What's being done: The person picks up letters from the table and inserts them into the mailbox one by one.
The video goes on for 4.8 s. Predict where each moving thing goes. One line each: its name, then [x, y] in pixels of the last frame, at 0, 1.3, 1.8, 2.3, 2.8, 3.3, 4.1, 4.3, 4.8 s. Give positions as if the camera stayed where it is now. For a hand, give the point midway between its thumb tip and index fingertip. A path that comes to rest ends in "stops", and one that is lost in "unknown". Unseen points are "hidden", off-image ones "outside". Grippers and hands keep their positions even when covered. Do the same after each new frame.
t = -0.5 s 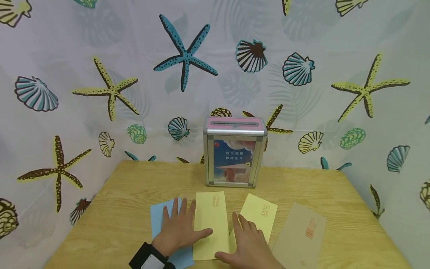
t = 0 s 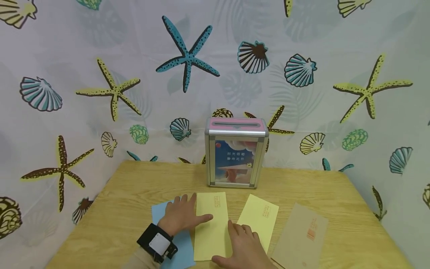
yellow envelope: [212, 225] [212, 225] [212, 225] [212, 226] [214, 219] [213, 200] [231, 164] [240, 147] [245, 96]
left hand: [205, 202] [204, 198] [203, 200] [202, 193] [204, 180] [200, 163] [219, 131] [225, 118] [227, 88]
right hand: [222, 233] [227, 237] [227, 237] [228, 237] [229, 236] [229, 232] [241, 198] [247, 180] [254, 138]

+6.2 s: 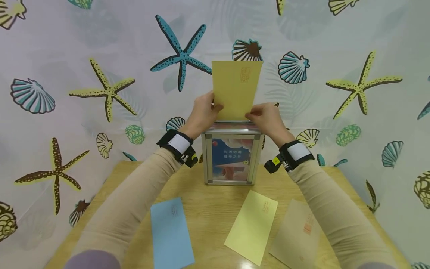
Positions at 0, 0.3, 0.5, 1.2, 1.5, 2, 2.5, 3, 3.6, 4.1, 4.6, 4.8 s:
yellow envelope: [234, 92] [234, 92] [236, 93] [235, 100] [235, 106] [236, 111] [231, 116] hidden hidden hidden hidden hidden
left hand: [225, 101] [224, 103] [224, 105] [222, 104] [222, 98] [224, 106] [221, 108] [222, 116] [214, 148] [203, 183] [201, 204] [198, 207]
right hand: [247, 118] [247, 119] [247, 119] [251, 101] [250, 108] [254, 97] [248, 110] [247, 120] [251, 142] [247, 176] [257, 198] [252, 203]

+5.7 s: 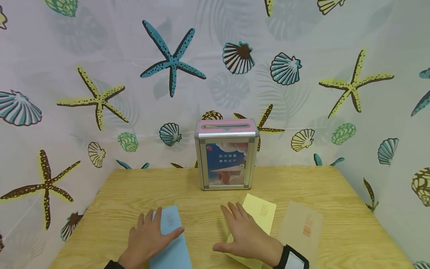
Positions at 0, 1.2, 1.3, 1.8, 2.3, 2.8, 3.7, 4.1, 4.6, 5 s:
blue envelope: [171, 242] [171, 242] [171, 242] [173, 240] [174, 240] [173, 238] [171, 235] [173, 232] [180, 219] [187, 204]
left hand: [174, 214] [168, 216] [168, 217] [169, 220] [168, 219] [161, 216] [156, 209] [156, 202] [161, 190] [166, 173]
right hand: [218, 219] [198, 256] [199, 256] [197, 255] [196, 257] [197, 257] [200, 254] [200, 251] [206, 235] [215, 227]

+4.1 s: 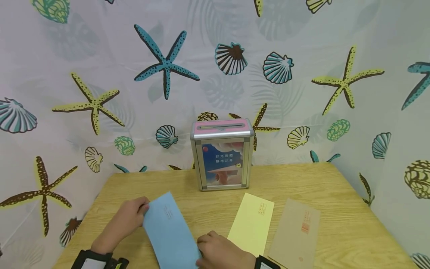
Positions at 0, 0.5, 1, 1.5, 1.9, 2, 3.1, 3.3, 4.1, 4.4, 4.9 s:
blue envelope: [171, 233] [178, 220] [184, 205] [198, 188] [206, 178] [207, 175] [228, 115] [229, 112] [230, 79] [225, 69] [217, 79]
left hand: [154, 204] [158, 192] [162, 175] [179, 161] [189, 150] [190, 148] [203, 151] [205, 151] [210, 122] [211, 115] [207, 110]
right hand: [199, 251] [204, 235] [212, 227] [220, 201] unknown

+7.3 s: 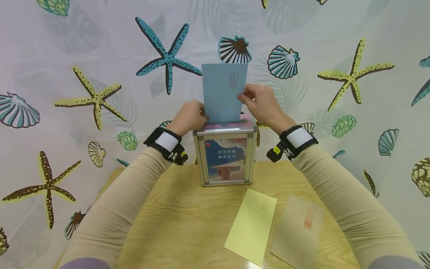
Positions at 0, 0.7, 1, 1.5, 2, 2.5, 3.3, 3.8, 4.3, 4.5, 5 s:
blue envelope: [224, 95] [222, 102] [222, 105] [222, 107] [220, 111] [223, 115] [224, 121] hidden hidden hidden hidden
left hand: [208, 119] [208, 117] [208, 120] [205, 109] [205, 108] [208, 116] [211, 122] [211, 123] [212, 150] [216, 162] [231, 184]
right hand: [240, 101] [239, 102] [241, 93] [240, 97] [238, 104] [240, 105] [239, 119] [242, 121] [254, 144] [255, 155] [250, 178]

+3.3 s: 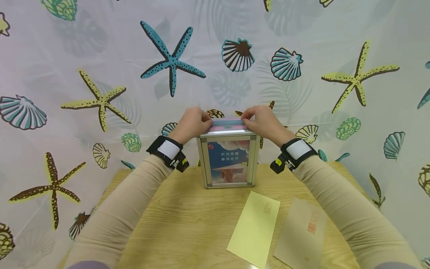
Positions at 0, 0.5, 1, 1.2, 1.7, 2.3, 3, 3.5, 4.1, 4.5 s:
left hand: [214, 124] [214, 125] [214, 151] [219, 163] [234, 186] [236, 215] [241, 231] stops
right hand: [242, 121] [245, 122] [257, 146] [258, 157] [253, 180] [254, 207] [267, 206] [273, 208] [273, 206] [275, 196]

